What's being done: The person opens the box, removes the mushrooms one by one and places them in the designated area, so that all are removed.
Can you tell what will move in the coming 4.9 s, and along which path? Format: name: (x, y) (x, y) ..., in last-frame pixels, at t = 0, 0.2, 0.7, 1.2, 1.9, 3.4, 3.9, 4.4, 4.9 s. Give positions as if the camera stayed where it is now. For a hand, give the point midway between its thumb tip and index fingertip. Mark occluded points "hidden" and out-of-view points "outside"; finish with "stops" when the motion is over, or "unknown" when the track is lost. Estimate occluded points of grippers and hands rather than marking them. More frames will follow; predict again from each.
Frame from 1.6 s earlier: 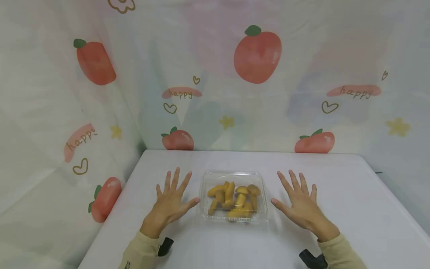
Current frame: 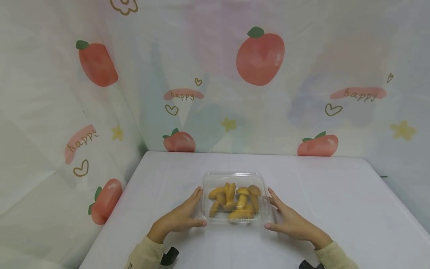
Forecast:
left hand: (212, 204) (212, 204) (212, 202) (213, 198) (212, 194) (211, 200) (208, 200) stops

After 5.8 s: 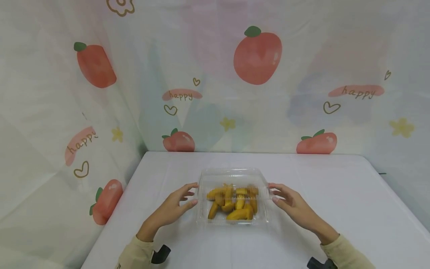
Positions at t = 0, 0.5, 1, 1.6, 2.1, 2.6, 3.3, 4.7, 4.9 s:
left hand: (207, 192) (204, 185) (204, 177) (208, 166) (211, 158) (213, 162) (213, 164) (205, 177) (209, 182)
right hand: (275, 191) (276, 187) (276, 179) (272, 164) (266, 156) (264, 159) (263, 160) (271, 165) (269, 170)

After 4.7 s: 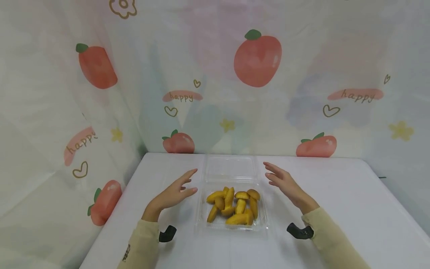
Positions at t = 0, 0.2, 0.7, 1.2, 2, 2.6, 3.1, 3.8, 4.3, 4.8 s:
yellow mushroom: (253, 201) (253, 201) (253, 201) (253, 201) (253, 201) (253, 201) (253, 203) (256, 192) (264, 184) (269, 182)
left hand: (205, 178) (209, 184) (212, 193) (212, 199) (210, 202) stops
right hand: (271, 168) (269, 172) (263, 181) (260, 190) (259, 197) (258, 195) (259, 197) (261, 184) (269, 174) (272, 171)

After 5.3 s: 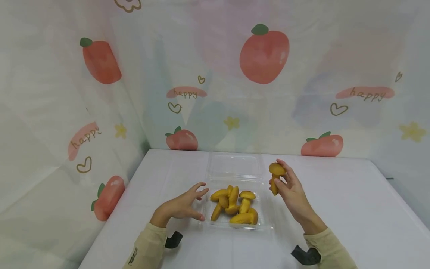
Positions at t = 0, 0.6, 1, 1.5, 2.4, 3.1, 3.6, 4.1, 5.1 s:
yellow mushroom: (276, 177) (287, 180) (288, 184) (283, 191) stops
right hand: (283, 169) (291, 174) (293, 179) (289, 186) (291, 185) (292, 181) (274, 183) (250, 196) (246, 198)

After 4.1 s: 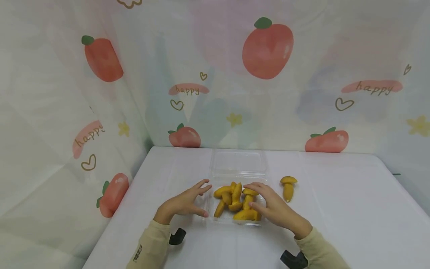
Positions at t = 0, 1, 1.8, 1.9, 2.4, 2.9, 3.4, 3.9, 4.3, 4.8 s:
yellow mushroom: (236, 197) (242, 200) (263, 181) (266, 179) (279, 179) (295, 180) (304, 182) (309, 185) (309, 188) (309, 190)
right hand: (253, 194) (250, 195) (270, 175) (272, 174) (284, 173) (300, 174) (311, 179) (316, 181) (317, 183) (316, 185)

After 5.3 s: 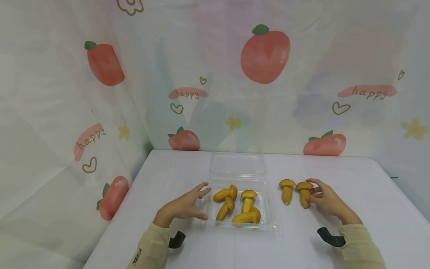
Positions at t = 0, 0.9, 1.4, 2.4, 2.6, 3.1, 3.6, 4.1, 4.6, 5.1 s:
right hand: (313, 189) (318, 183) (317, 180) (289, 182) (286, 182) (275, 186) (267, 195) (263, 202) (262, 207) (260, 213)

